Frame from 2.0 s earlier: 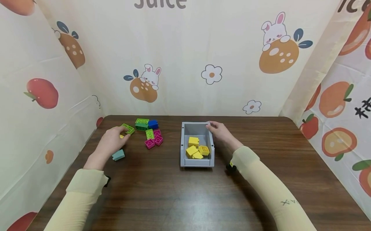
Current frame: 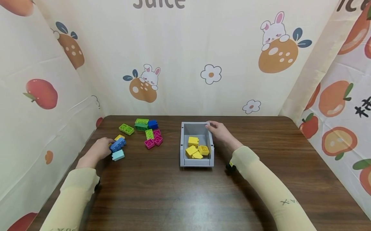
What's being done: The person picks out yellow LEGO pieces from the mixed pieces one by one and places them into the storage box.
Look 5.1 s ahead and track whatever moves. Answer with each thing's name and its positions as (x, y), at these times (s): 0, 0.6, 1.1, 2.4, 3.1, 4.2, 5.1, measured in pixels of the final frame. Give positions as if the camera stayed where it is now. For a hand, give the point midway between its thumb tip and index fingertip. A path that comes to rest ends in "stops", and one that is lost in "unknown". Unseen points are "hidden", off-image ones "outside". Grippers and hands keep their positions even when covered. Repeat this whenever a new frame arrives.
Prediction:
small yellow LEGO brick: hidden hidden (111, 142) (127, 130) (143, 126) (169, 126) (189, 131)
left hand: (110, 148) (111, 147) (110, 146) (127, 131) (143, 127) (171, 129) (190, 134)

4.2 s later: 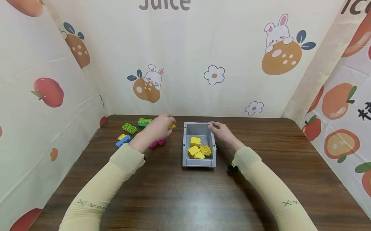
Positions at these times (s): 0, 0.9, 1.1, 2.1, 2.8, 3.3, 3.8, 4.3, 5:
small yellow LEGO brick: (172, 126) (191, 131) (196, 134) (199, 143) stops
left hand: (174, 128) (192, 134) (196, 137) (200, 145) (200, 146) (200, 145) (199, 141) (187, 133) (166, 123)

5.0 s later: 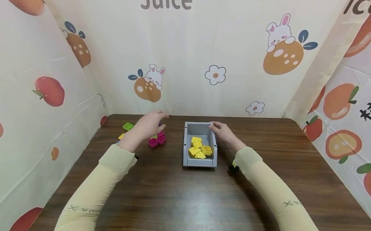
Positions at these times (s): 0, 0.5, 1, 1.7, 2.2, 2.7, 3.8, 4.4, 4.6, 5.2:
small yellow LEGO brick: (121, 137) (121, 137) (121, 137) (121, 137) (122, 136) hidden (131, 125) (142, 120) (146, 119) (162, 116)
left hand: (167, 123) (147, 120) (133, 119) (123, 128) (124, 134) (125, 135) (130, 125) (141, 120) (146, 119) (163, 116)

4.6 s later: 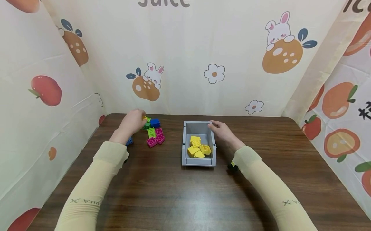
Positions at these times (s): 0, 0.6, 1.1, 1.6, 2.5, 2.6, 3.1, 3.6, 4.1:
small yellow LEGO brick: (145, 119) (160, 116) (173, 118) (186, 126) (196, 140) (197, 142) (199, 148) stops
left hand: (144, 118) (161, 115) (175, 119) (189, 127) (199, 143) (199, 145) (201, 150) (203, 154) (202, 155)

